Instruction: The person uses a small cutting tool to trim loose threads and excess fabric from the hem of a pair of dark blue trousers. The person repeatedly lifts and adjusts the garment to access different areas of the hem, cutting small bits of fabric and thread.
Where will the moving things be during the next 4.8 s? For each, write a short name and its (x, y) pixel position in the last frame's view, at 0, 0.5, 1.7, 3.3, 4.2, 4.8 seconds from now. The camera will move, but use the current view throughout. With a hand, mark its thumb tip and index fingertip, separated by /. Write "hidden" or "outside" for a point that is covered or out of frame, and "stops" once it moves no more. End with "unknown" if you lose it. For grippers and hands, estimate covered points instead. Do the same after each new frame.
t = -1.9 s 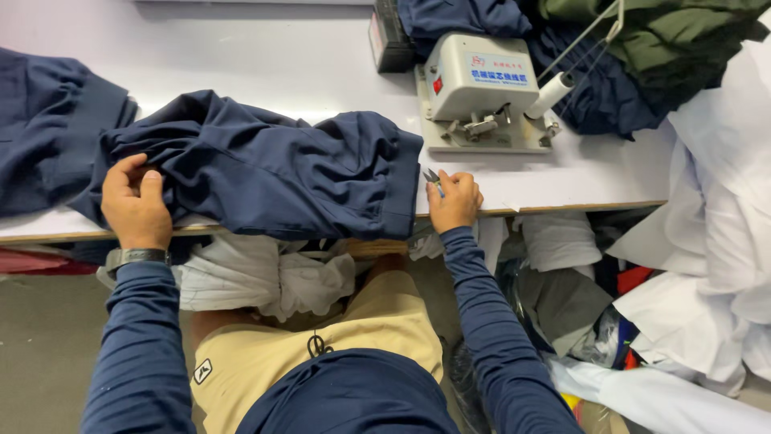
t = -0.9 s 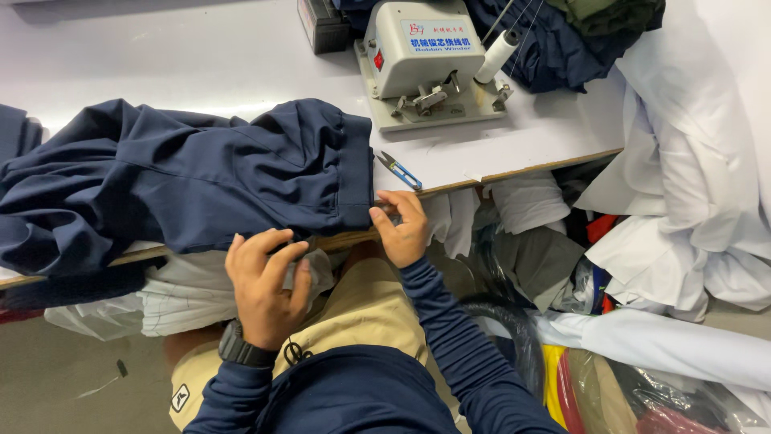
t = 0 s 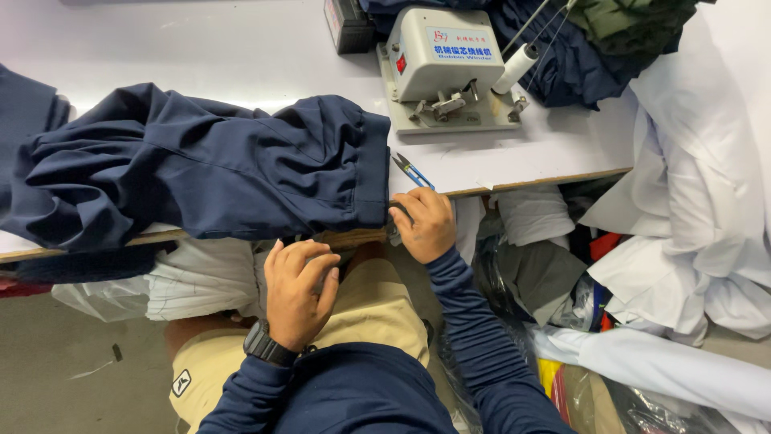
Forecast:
navy blue trousers: (202, 169) (202, 169) (202, 169) (160, 426) outside outside
left hand: (333, 271)/(334, 258) (326, 273)/(327, 260) (301, 304)/(299, 297) (203, 378)/(232, 320) outside unknown
right hand: (396, 212)/(398, 199) (398, 199)/(399, 199) (423, 208)/(424, 202) (218, 226)/(195, 213) outside (6, 411)/outside

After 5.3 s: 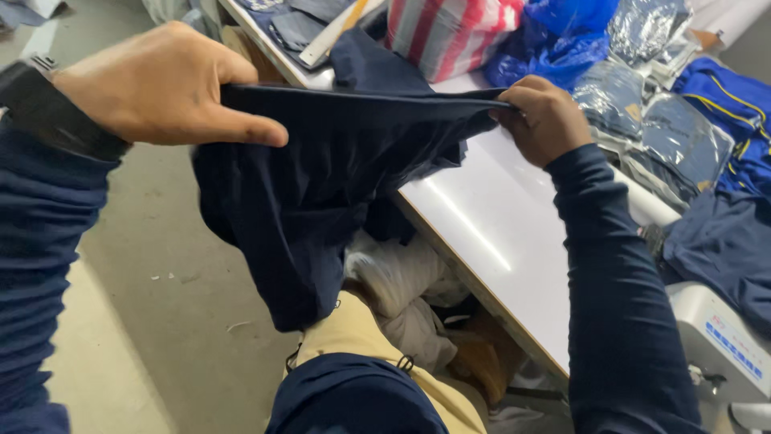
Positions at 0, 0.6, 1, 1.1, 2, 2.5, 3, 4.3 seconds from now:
navy blue trousers: (313, 181) (331, 169) (341, 193) (342, 203) (400, 256) (402, 265) (429, 277) (451, 305)
left hand: (266, 138)/(214, 104) (212, 65)/(200, 62) (244, 105)/(229, 97) (268, 121)/(254, 118) (377, 229)/(375, 198) (413, 248)/(429, 170) (440, 256)/(457, 199) (484, 263)/(496, 250)
right hand: (490, 111)/(496, 103) (486, 131)/(508, 127) (467, 136)/(467, 123) (448, 142)/(449, 134) (452, 247)/(446, 233) (474, 260)/(471, 226) (523, 264)/(514, 237) (542, 316)/(535, 298)

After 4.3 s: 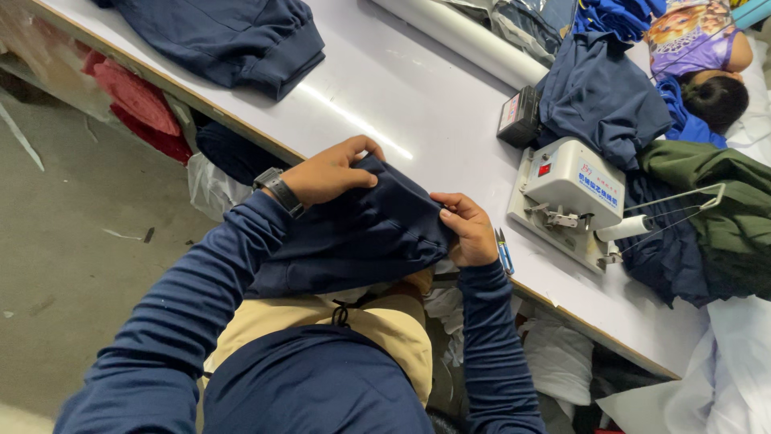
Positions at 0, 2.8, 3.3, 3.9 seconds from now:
navy blue trousers: (355, 235) (305, 325) (455, 391) (400, 291)
left hand: (375, 182)/(385, 162) (49, 191)/(107, 175) (368, 298)/(384, 297) (553, 237)/(554, 239)

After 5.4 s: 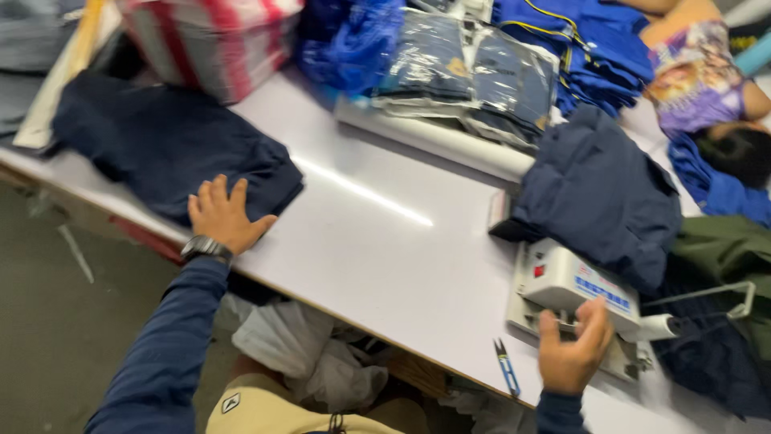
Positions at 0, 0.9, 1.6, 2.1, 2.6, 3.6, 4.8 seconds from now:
navy blue trousers: (175, 145) (315, 268) (343, 237) (305, 240) (288, 257) (316, 281) (331, 298)
blue thread snips: (506, 368) (505, 348) (506, 348) (512, 346) (352, 263) (392, 304) (474, 317)
left hand: (277, 214)/(247, 174) (413, 373)/(437, 348) (406, 313)/(400, 269) (252, 290)/(263, 281) (238, 301)/(271, 289) (272, 331)/(278, 317) (257, 243)/(267, 249)
right hand: (549, 314)/(605, 295) (500, 337)/(512, 333) (502, 340)/(512, 332) (497, 328)/(503, 318) (353, 269)/(348, 215) (375, 310)/(381, 283) (459, 318)/(462, 316)

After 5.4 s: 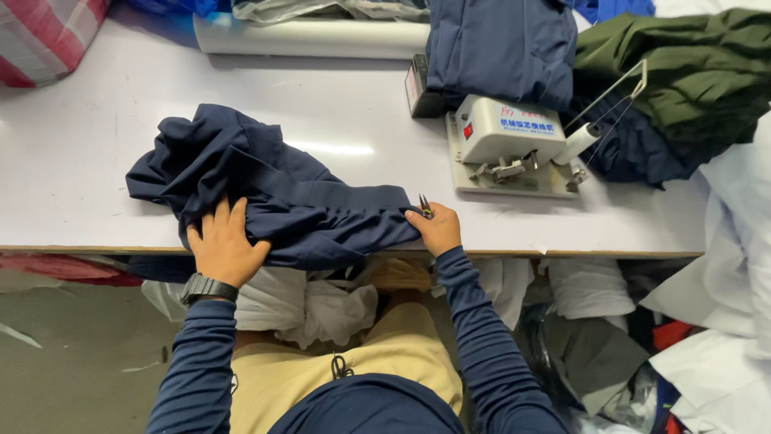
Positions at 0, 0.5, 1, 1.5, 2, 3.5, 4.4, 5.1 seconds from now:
navy blue trousers: (265, 193) (261, 195) (256, 200) (256, 196) (251, 203) (259, 201) (276, 188) (274, 182)
blue thread snips: (425, 209) (416, 232) (387, 223) (388, 216) (398, 209) (411, 225) (427, 227) (387, 204)
left hand: (265, 242)/(240, 196) (314, 250)/(270, 203) (307, 273)/(256, 220) (281, 215)/(280, 205) (273, 207)/(269, 209) (221, 257)/(216, 242) (221, 276)/(220, 252) (253, 200)/(256, 181)
right hand: (407, 210)/(414, 213) (401, 239)/(408, 227) (370, 222)/(377, 203) (375, 217)/(380, 203) (383, 199)/(385, 187) (397, 235)/(402, 204) (415, 236)/(413, 216) (374, 202)/(377, 189)

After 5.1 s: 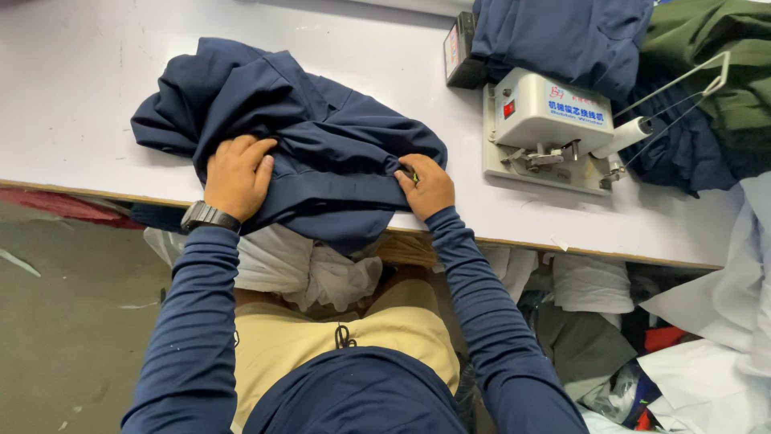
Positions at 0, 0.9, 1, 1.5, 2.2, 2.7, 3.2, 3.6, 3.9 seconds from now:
blue thread snips: (411, 175) (459, 159) (478, 164) (489, 196) (431, 204) (433, 191) (449, 174) (443, 184) (465, 166)
left hand: (272, 156)/(276, 135) (120, 101)/(206, 97) (135, 99)/(211, 99) (220, 149)/(229, 137) (256, 224)/(230, 194) (246, 210)/(230, 191) (244, 192)/(233, 176) (215, 158)/(212, 140) (227, 149)/(231, 126)
right hand: (397, 172)/(403, 157) (441, 142)/(430, 139) (467, 146)/(452, 141) (483, 191)/(484, 180) (416, 210)/(429, 182) (419, 194)/(428, 166) (431, 172)/(428, 164) (426, 183)/(422, 183) (456, 159)/(434, 171)

